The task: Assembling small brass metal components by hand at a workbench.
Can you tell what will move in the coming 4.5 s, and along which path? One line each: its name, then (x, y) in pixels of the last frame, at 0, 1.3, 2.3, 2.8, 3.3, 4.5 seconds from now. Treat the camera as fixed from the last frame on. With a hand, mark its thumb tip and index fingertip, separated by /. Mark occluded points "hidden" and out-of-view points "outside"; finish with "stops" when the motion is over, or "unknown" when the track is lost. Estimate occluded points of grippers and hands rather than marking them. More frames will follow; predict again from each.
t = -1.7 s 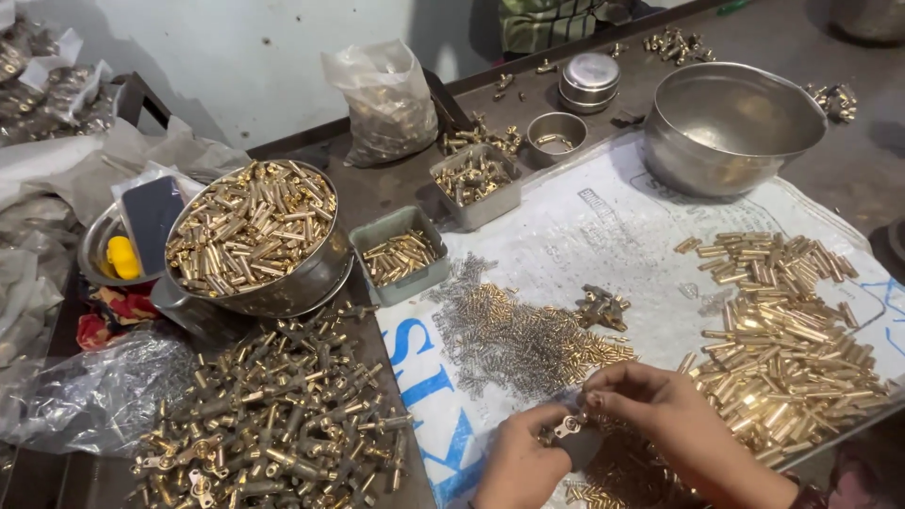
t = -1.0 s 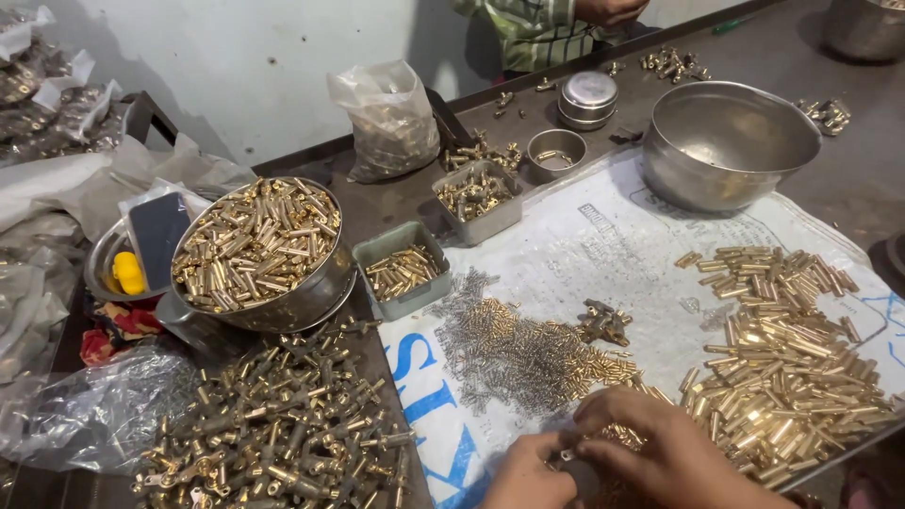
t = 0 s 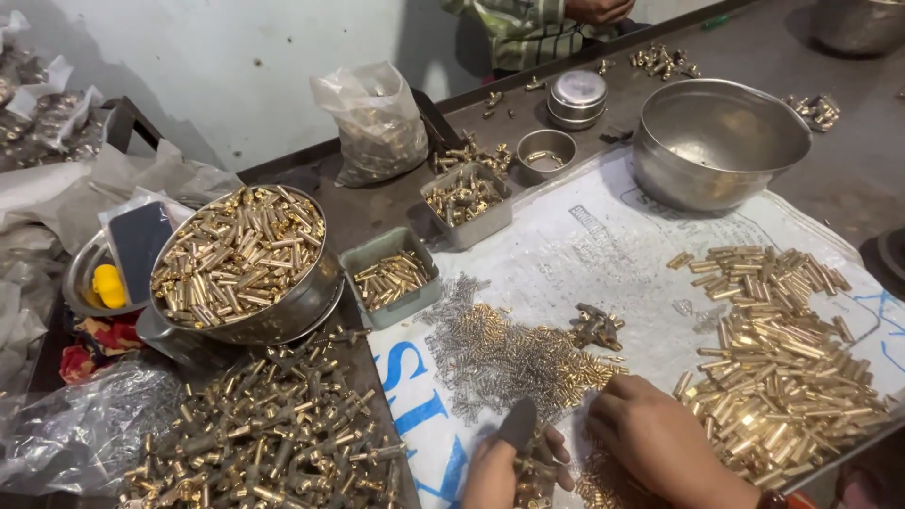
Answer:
brass T-shaped fitting: (537, 464) outside hidden hidden hidden hidden
brass T-shaped fitting: hidden hidden (603, 339) (562, 422) (557, 442) (565, 444)
left hand: (522, 404)/(552, 442) (580, 430)/(611, 441) (235, 475)/(199, 406) (568, 467)/(582, 417) (563, 467)/(566, 439) (575, 474)/(593, 433)
right hand: (594, 425)/(594, 406) (642, 496)/(629, 468) (619, 367)/(621, 345) (594, 407)/(581, 391) (598, 435)/(581, 410) (622, 407)/(625, 389)

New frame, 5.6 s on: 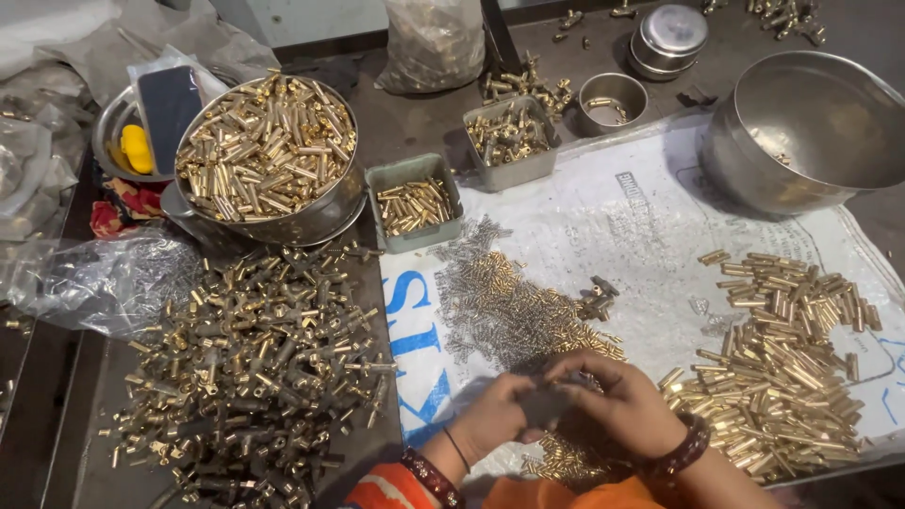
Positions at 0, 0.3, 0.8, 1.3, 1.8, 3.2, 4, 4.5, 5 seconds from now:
brass T-shaped fitting: (544, 387) (528, 399) (522, 399) (530, 398) (528, 391) (534, 421) hidden hidden hidden
left hand: (553, 404)/(554, 411) (533, 373)/(550, 393) (526, 355)/(546, 386) (532, 370)/(550, 387) (523, 349)/(540, 382) (540, 380)/(556, 406) (539, 411)/(556, 384) (534, 410)/(546, 371) (538, 402)/(557, 368)
right hand: (565, 392)/(552, 379) (592, 380)/(584, 365) (569, 422)/(561, 409) (570, 415)/(559, 390) (556, 389)/(554, 376) (579, 370)/(578, 360) (593, 334)/(586, 316) (572, 380)/(563, 361) (581, 376)/(577, 344)

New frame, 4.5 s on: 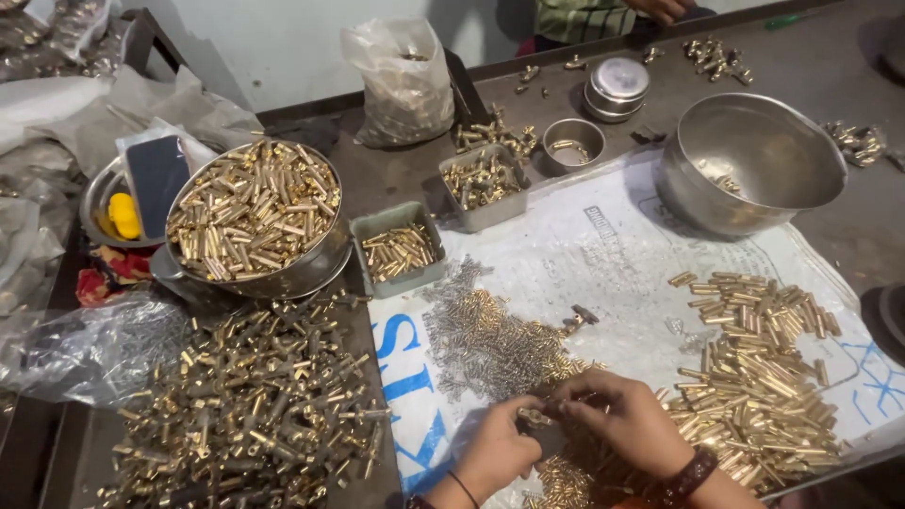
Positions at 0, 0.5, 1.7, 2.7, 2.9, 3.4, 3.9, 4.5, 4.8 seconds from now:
brass T-shaped fitting: (536, 416) (540, 413) (551, 429) (550, 424) (552, 424) (542, 428) (532, 451) (529, 457) (514, 451)
left hand: (536, 446)/(544, 406) (539, 438)/(553, 402) (559, 451)/(573, 425) (544, 449)/(555, 416) (546, 456)/(560, 420) (541, 456)/(562, 426) (538, 420)/(552, 439) (540, 423)/(557, 435) (512, 383)/(536, 421)
right hand: (569, 412)/(558, 394) (577, 407)/(571, 376) (695, 379)/(694, 363) (580, 410)/(565, 401) (579, 407)/(567, 402) (564, 417)/(562, 411) (577, 403)/(568, 386) (584, 371)/(584, 357) (563, 412)/(552, 398)

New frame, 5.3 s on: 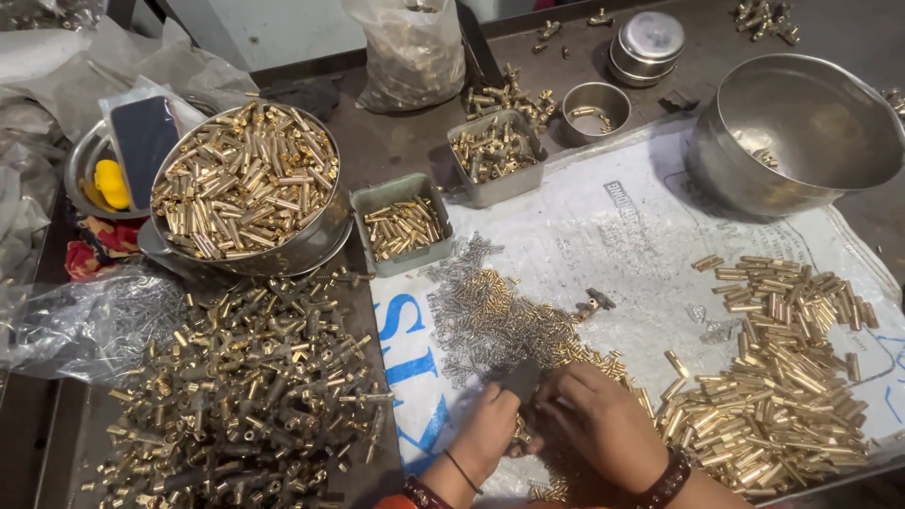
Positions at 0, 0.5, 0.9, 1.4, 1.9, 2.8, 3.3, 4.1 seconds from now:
brass T-shaped fitting: (601, 298) (570, 358) (545, 406) (538, 415) (547, 399) (526, 396) (556, 401) (552, 406)
left hand: (519, 398)/(530, 400) (541, 412)/(560, 433) (526, 379)/(557, 395) (534, 395)/(555, 394) (553, 417)/(563, 404) (551, 415)/(546, 385) (565, 432)/(563, 412) (563, 435)/(573, 414)
right hand: (550, 409)/(549, 393) (578, 327)/(576, 299) (585, 388)/(569, 361) (580, 343)/(572, 324) (577, 386)/(570, 372) (664, 367)/(669, 351) (587, 396)/(576, 378) (574, 401)/(561, 387)

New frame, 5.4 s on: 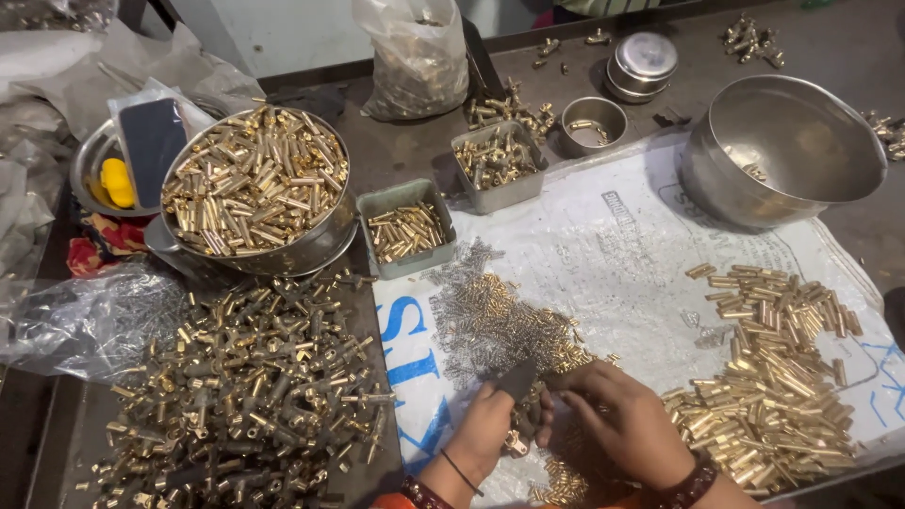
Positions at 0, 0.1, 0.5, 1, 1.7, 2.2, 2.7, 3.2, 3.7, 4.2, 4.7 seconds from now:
large steel bowl: (781, 151) (781, 151) (781, 151) (781, 151) (781, 151) (783, 145) (732, 220) (712, 213) (721, 214) (776, 142) (776, 142)
bunch of dark brass fittings: hidden hidden hidden hidden (756, 162) (747, 176) (690, 259) (674, 254) (635, 282) stops
left hand: (523, 377)/(545, 400) (522, 379)/(547, 387) (520, 386)/(544, 385) (535, 391)/(554, 398) (271, 381)/(234, 310) (538, 408)/(533, 370) (472, 370)/(455, 330) (482, 367)/(463, 337) (484, 373)/(466, 338) (484, 369)/(465, 338) (500, 375)/(488, 339)
right hand: (572, 402)/(565, 386) (562, 406)/(555, 391) (549, 407)/(550, 393) (558, 412)/(560, 395) (572, 427)/(568, 412) (714, 231)/(747, 200) (819, 260)/(842, 269) (713, 272)/(699, 280) (738, 252)/(751, 239) (747, 213)/(735, 219) (669, 299)/(672, 280)

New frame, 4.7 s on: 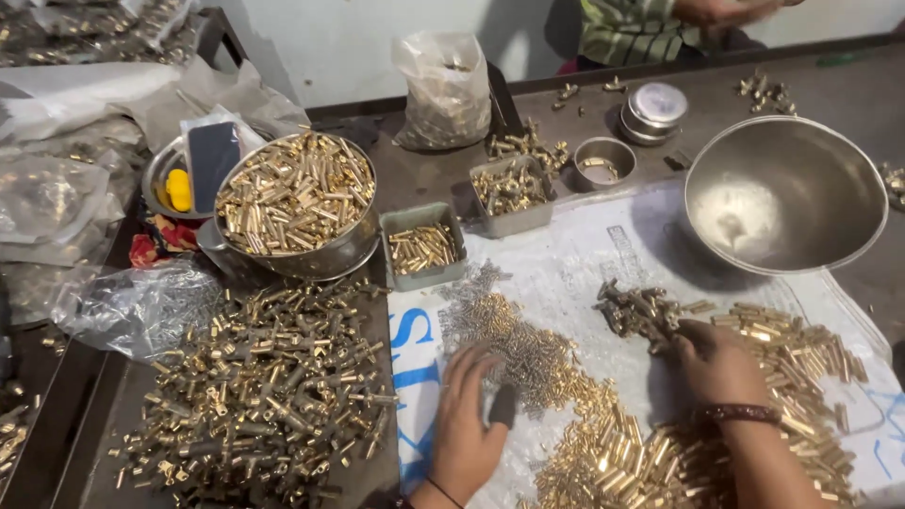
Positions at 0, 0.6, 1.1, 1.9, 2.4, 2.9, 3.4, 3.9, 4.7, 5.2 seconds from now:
brass T-shaped fitting: hidden hidden hidden (540, 438) (574, 437) (592, 427) (573, 436) (538, 440) (548, 439) (549, 440)
left hand: (505, 394)/(496, 358) (525, 447)/(545, 419) (534, 450)/(553, 421) (545, 461)/(560, 437) (560, 465)/(567, 437) (579, 451)/(585, 423) (570, 461)/(572, 433) (507, 391)/(564, 439) (548, 466)/(559, 447) (566, 468)/(571, 452)
right hand: (681, 341)/(686, 323) (693, 341)/(700, 325) (677, 386)/(679, 366) (579, 387)/(571, 370) (625, 402)/(625, 387) (621, 441)/(613, 425) (610, 449)/(593, 428) (689, 378)/(690, 367) (572, 431)/(569, 415) (572, 434)/(567, 413)

